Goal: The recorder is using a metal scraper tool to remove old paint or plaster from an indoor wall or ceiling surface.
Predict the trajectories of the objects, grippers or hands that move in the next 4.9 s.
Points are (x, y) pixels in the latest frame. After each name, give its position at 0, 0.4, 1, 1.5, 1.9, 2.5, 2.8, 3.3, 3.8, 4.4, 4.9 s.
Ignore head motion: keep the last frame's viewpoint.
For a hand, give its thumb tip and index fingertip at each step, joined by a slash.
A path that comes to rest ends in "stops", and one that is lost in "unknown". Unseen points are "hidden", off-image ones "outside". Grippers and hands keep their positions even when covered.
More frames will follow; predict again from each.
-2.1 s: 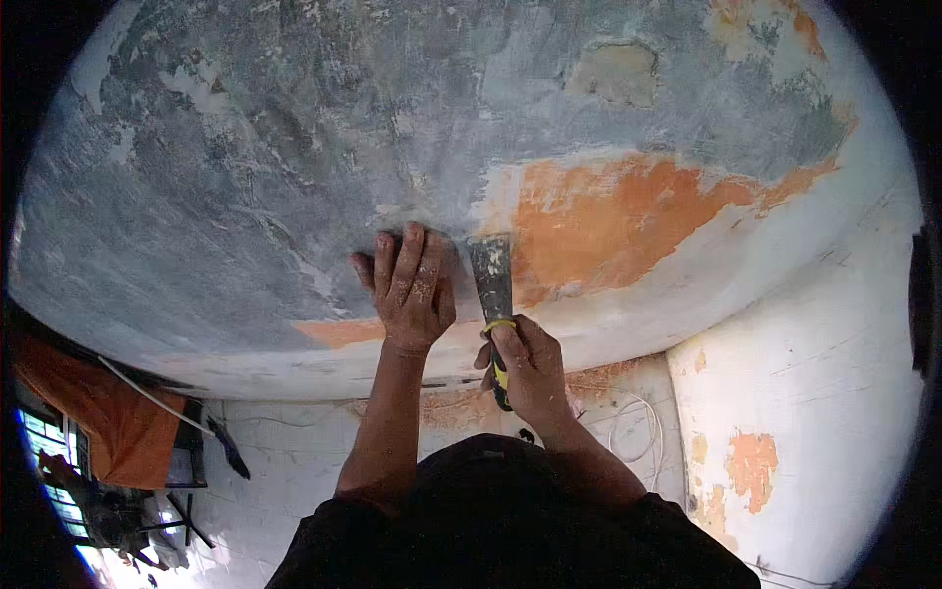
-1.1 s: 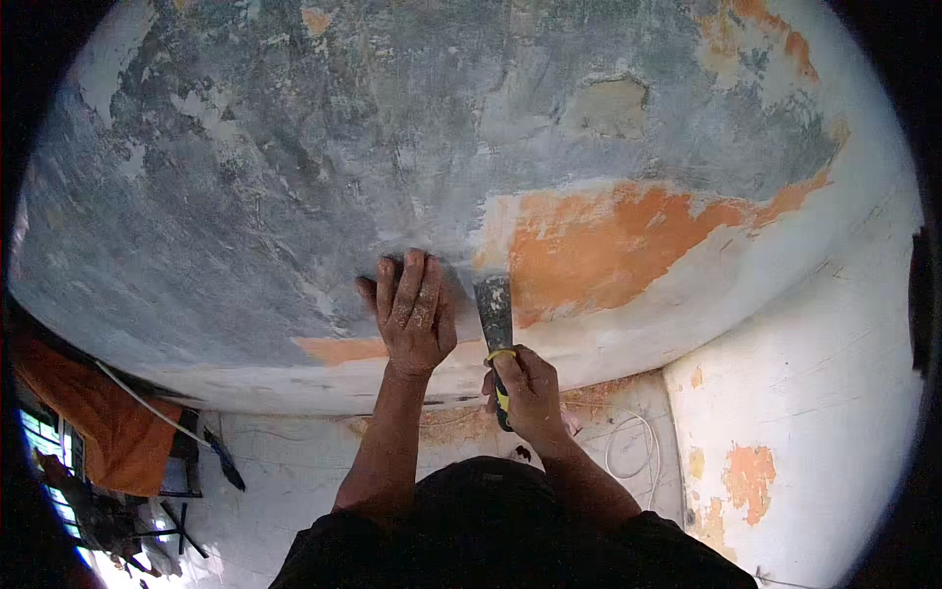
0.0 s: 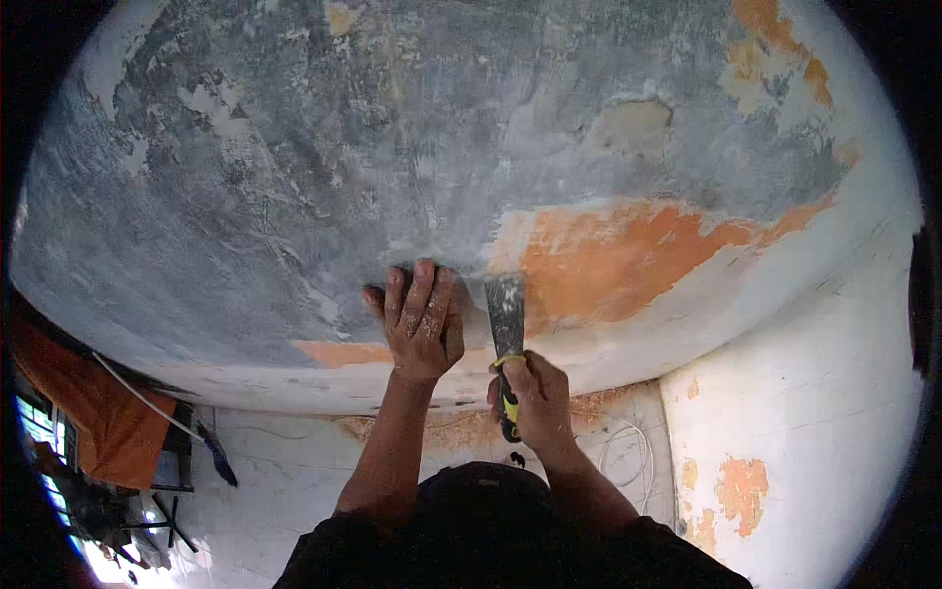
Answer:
metal scraper with black and yellow handle: (508, 349) (508, 350) (503, 355) (491, 340) (509, 353) (504, 356) (510, 351) (550, 332) (503, 336) (503, 334) (511, 336)
left hand: (449, 308)/(445, 274) (449, 306)/(447, 272) (460, 307)/(457, 269) (454, 295)/(449, 253) (449, 312)/(444, 277) (449, 310)/(450, 277) (458, 310)/(457, 272) (515, 301)/(519, 262) (449, 316)/(450, 279) (462, 307)/(463, 267) (458, 307)/(456, 269)
right hand: (509, 359)/(495, 374) (509, 360)/(495, 371) (505, 368)/(494, 379) (495, 357)/(484, 372) (511, 359)/(498, 375) (504, 364)/(495, 374) (513, 362)/(501, 373) (551, 341)/(530, 352) (504, 348)/(489, 360) (508, 346)/(494, 357) (512, 347)/(496, 362)

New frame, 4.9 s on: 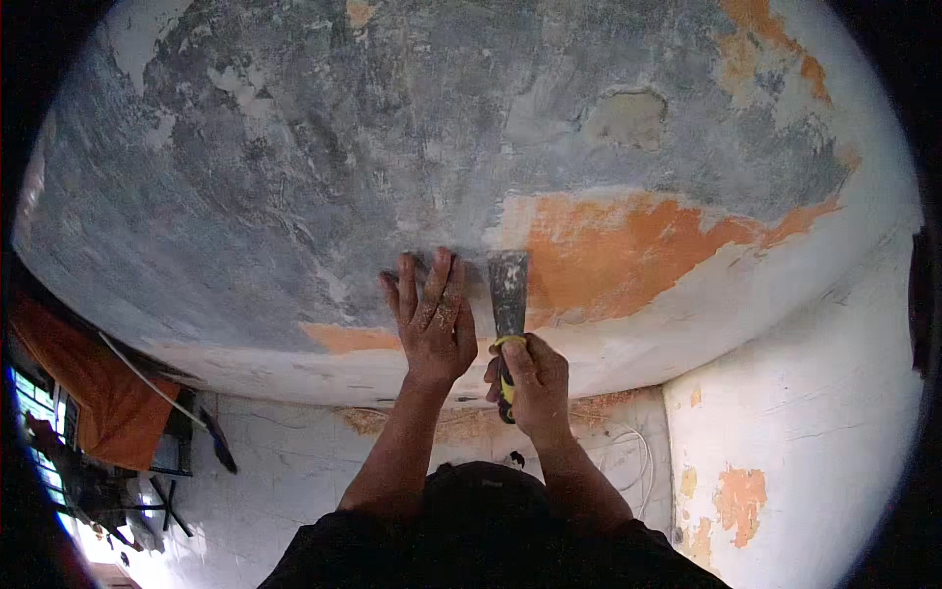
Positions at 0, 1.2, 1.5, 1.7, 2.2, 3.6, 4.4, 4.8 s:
left hand: (457, 299)/(457, 261) (453, 302)/(461, 264) (459, 305)/(459, 266) (452, 299)/(458, 261) (449, 303)/(455, 264) (441, 308)/(438, 267) (442, 309)/(435, 268) (446, 303)/(439, 261)

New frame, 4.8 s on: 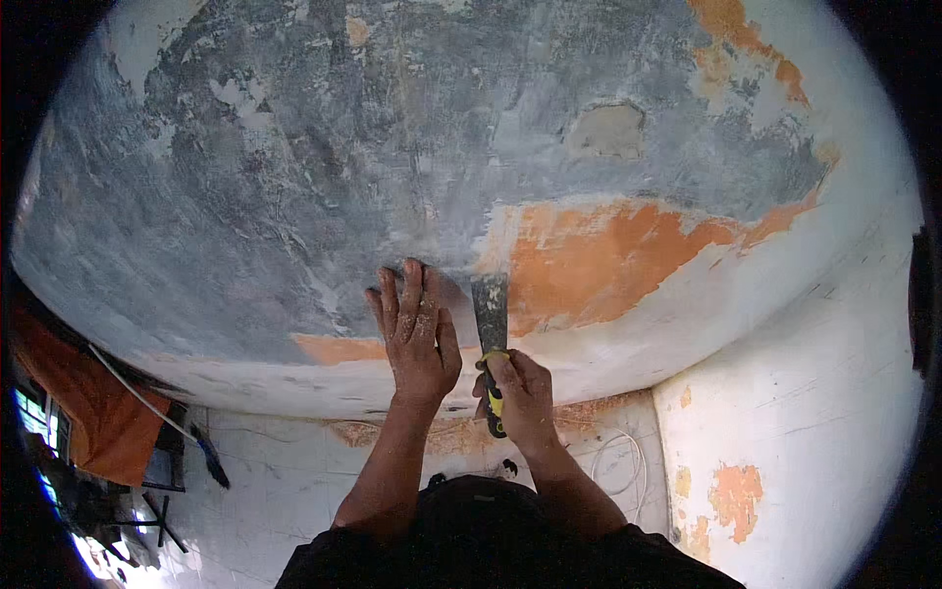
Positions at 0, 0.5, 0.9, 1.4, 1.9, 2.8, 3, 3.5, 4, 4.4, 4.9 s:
metal scraper with black and yellow handle: (493, 348) (496, 354) (500, 326) (489, 343) (493, 342) (479, 342) (481, 331) (481, 336) (487, 339) (488, 349) (486, 351)
left hand: (437, 308)/(430, 267) (441, 312)/(432, 270) (443, 311)/(440, 271) (451, 312)/(444, 273) (471, 355)/(467, 313) (488, 363)/(495, 380) (492, 357)/(500, 379) (488, 357)/(497, 378) (493, 357)/(498, 381) stops
right hand: (495, 354)/(480, 367) (496, 355)/(482, 371) (501, 336)/(485, 351) (491, 351)/(478, 366) (493, 346)/(489, 351) (508, 292)/(515, 234) (521, 284)/(516, 235) (539, 276)/(521, 238) (534, 277)/(521, 235) (529, 278)/(519, 234) (531, 285)/(522, 238)

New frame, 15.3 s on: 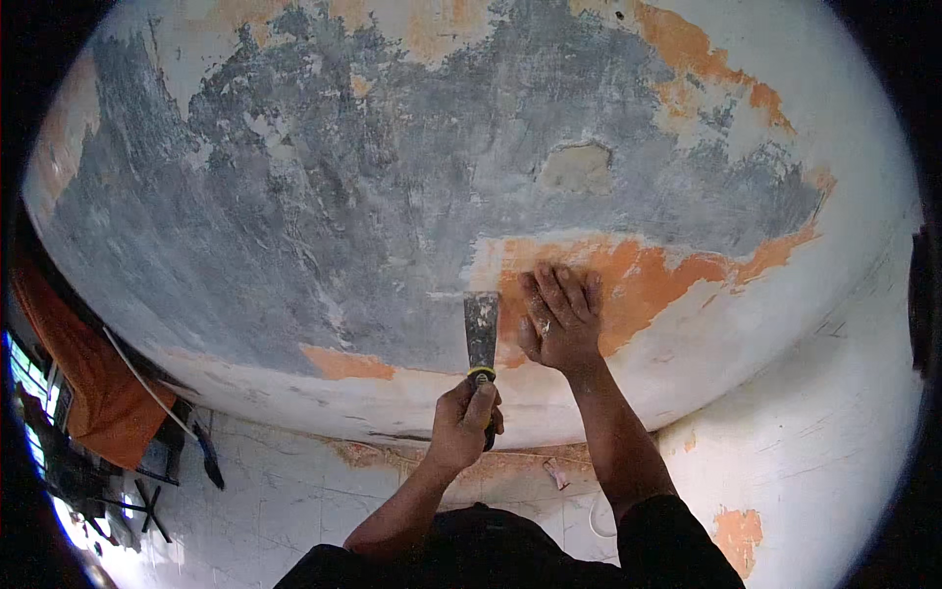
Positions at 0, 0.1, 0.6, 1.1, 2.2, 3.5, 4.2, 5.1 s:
metal scraper with black and yellow handle: (481, 367) (478, 373) (472, 378) (475, 370) (482, 357) (467, 381) (469, 368) (468, 376)
left hand: (485, 384)/(492, 405) (484, 385)/(490, 406) (478, 387)/(486, 409) (479, 386)/(487, 405) (488, 374)/(491, 394) (472, 398)/(476, 417) (473, 383)/(480, 408) (475, 387)/(480, 408)
right hand: (523, 315)/(520, 276) (523, 315)/(519, 275) (522, 316)/(517, 277) (521, 318)/(518, 279) (527, 317)/(524, 275) (494, 307)/(483, 275) (500, 310)/(487, 276) (499, 315)/(490, 279)

